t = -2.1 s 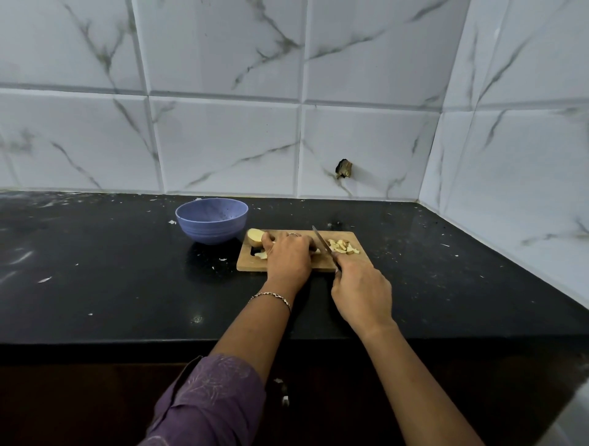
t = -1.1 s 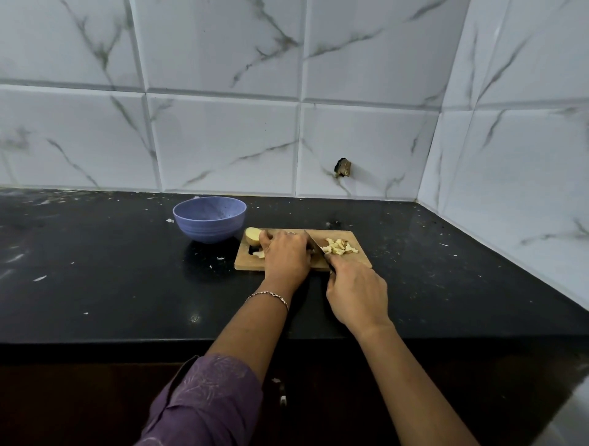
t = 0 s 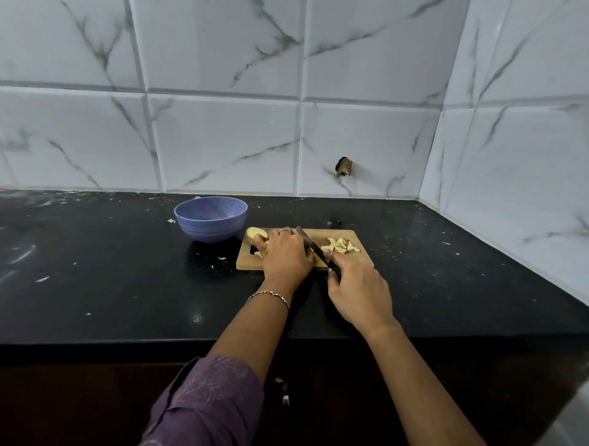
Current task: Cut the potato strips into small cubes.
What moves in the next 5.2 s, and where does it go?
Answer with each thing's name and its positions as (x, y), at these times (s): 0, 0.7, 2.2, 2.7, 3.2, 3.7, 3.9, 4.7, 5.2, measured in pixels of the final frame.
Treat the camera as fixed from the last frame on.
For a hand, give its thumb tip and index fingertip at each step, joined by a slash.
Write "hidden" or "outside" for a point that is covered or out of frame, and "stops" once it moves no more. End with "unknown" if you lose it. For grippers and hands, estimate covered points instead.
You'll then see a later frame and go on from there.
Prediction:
black-handled kitchen knife: (318, 251) (317, 255) (330, 247) (322, 252) (328, 250) (327, 251) (324, 252) (322, 252) (317, 250)
bunch of potato strips: (309, 251) hidden (312, 244) (295, 242) (311, 250) stops
left hand: (308, 245)/(300, 246) (307, 243)/(303, 245) (309, 242)/(306, 244) (282, 245)/(287, 229) (305, 247)/(305, 246) stops
right hand: (331, 265)/(325, 246) (336, 270)/(322, 255) (341, 261)/(337, 244) (334, 267)/(327, 249) (338, 263)/(334, 246) (338, 264)/(334, 245) (336, 266)/(328, 249) (332, 265)/(326, 252) (334, 269)/(322, 255)

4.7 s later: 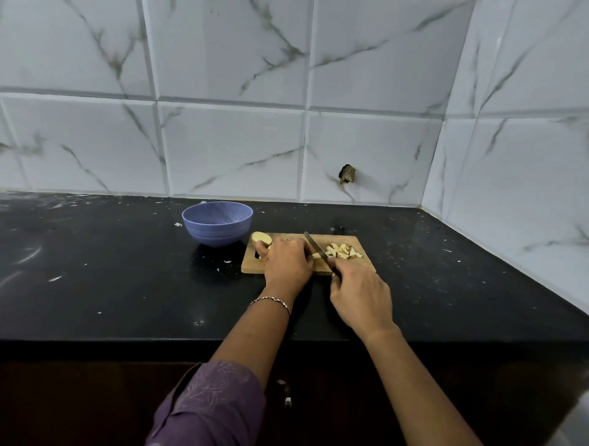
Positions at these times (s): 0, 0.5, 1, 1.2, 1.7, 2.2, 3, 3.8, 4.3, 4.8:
black-handled kitchen knife: (325, 257) (320, 255) (322, 257) (322, 258) (319, 256) (320, 258) (321, 254) (316, 261) (322, 256) (312, 261)
left hand: (307, 253)/(305, 255) (308, 252)/(307, 253) (305, 252)/(307, 253) (306, 252)/(308, 253) (305, 252)/(306, 252) (306, 253)/(305, 252) (305, 252)/(305, 252) (306, 251)/(304, 251) (298, 254)/(308, 252) (283, 250)/(283, 237)
right hand: (335, 270)/(329, 257) (336, 273)/(325, 260) (333, 270)/(326, 255) (332, 271)/(325, 257) (330, 270)/(323, 253) (331, 272)/(324, 258) (336, 272)/(325, 252) (330, 275)/(318, 259) (335, 271)/(327, 257) (325, 274)/(317, 255)

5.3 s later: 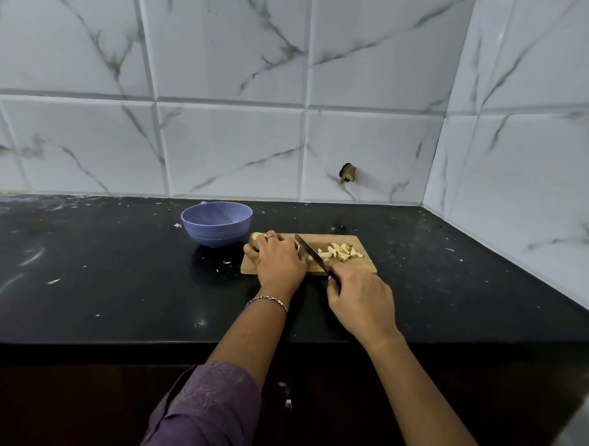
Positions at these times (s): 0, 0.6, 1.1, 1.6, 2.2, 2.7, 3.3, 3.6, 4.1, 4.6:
black-handled kitchen knife: (318, 258) (334, 251) (340, 249) (333, 250) (325, 254) (321, 256) (324, 252) (324, 252) (317, 258) (320, 258)
left hand: (300, 248)/(288, 248) (314, 251)/(312, 255) (319, 241)/(320, 243) (301, 245)/(291, 245) (300, 248)/(304, 251) (296, 250)/(305, 248) (302, 248)/(298, 250) stops
right hand: (329, 272)/(324, 252) (343, 265)/(340, 249) (349, 260)/(347, 241) (344, 263)/(341, 247) (337, 267)/(332, 250) (332, 270)/(324, 258) (335, 268)/(329, 247) (335, 265)/(331, 247) (330, 271)/(321, 254) (334, 274)/(324, 259)

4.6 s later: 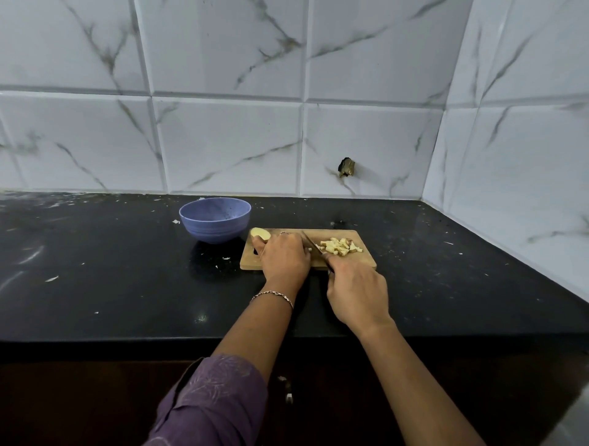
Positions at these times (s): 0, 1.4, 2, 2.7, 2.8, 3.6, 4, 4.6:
black-handled kitchen knife: (319, 253) (317, 250) (316, 256) (320, 249) (325, 247) (322, 266) (324, 267) (334, 254)
left hand: (302, 244)/(298, 249) (300, 246)/(300, 251) (297, 245)/(299, 246) (297, 246)/(300, 245) (298, 245)/(301, 245) (276, 249)/(282, 242) (279, 249)/(284, 245) (290, 252)/(292, 250)
right hand: (334, 269)/(323, 254) (329, 265)/(323, 252) (326, 264)/(319, 248) (333, 262)/(325, 251) (333, 258)/(330, 242) (337, 281)/(331, 266) (343, 284)/(338, 274) (346, 263)/(346, 258)

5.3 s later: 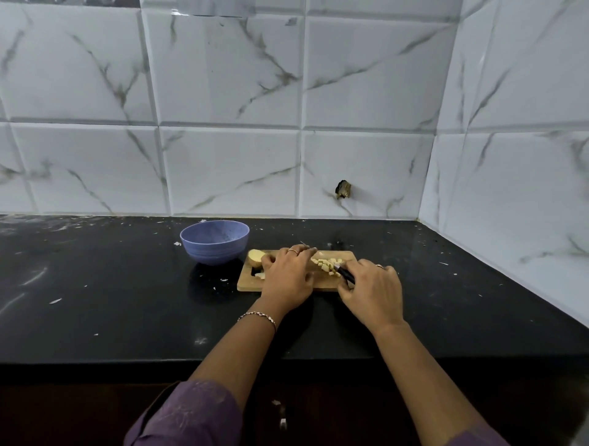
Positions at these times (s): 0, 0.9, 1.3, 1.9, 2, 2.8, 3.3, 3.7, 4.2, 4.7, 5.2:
black-handled kitchen knife: (337, 268) (331, 259) (324, 262) (327, 258) (326, 258) (319, 265) (316, 265) (316, 266) (314, 270) (312, 271) (305, 271)
potato half: hidden hidden (281, 265) (302, 266) (306, 269) (305, 274) (306, 272) stops
left hand: (310, 270)/(315, 245) (298, 255)/(293, 230) (284, 267)/(276, 259) (300, 251)/(297, 251) (303, 254)/(298, 254) (301, 278)/(299, 273) (303, 270)/(299, 271) (306, 269)/(298, 272) (305, 278)/(299, 277) stops
right hand: (341, 278)/(345, 272) (341, 276)/(346, 269) (335, 276)/(340, 270) (337, 273)/(342, 267) (337, 273)/(342, 266) (337, 278)/(328, 258) (331, 280)/(327, 259) (329, 281)/(324, 259) (327, 285)/(323, 269) (326, 290)/(319, 280) (323, 284)/(313, 278)

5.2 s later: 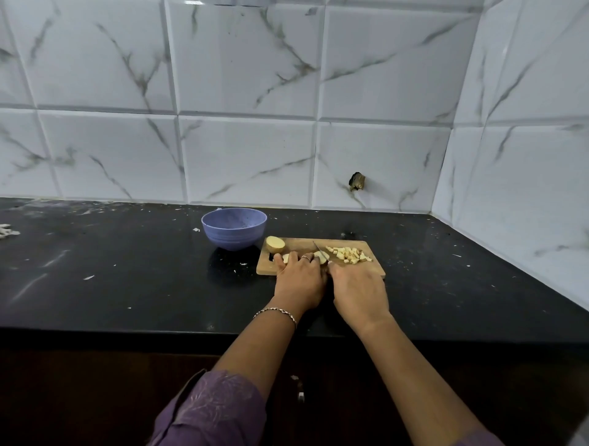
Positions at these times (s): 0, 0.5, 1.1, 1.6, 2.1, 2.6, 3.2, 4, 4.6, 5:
black-handled kitchen knife: (323, 257) (326, 255) (322, 256) (320, 257) (319, 261) (326, 255) (318, 259) (317, 259) (318, 264) (341, 248)
left hand: (322, 266)/(315, 263) (323, 269)/(312, 265) (320, 265)/(314, 266) (314, 269)/(313, 267) (316, 270)/(312, 266) (322, 270)/(311, 267) (313, 268)/(311, 267) (311, 272)/(311, 266) (313, 271)/(312, 268) (316, 267)/(309, 260)
right hand: (340, 269)/(330, 263) (340, 271)/(332, 249) (337, 277)/(329, 268) (333, 273)/(324, 265) (333, 272)/(323, 268) (334, 269)/(328, 249) (329, 278)/(320, 266) (329, 274)/(320, 266) (331, 273)/(320, 264) (348, 263)/(344, 247)

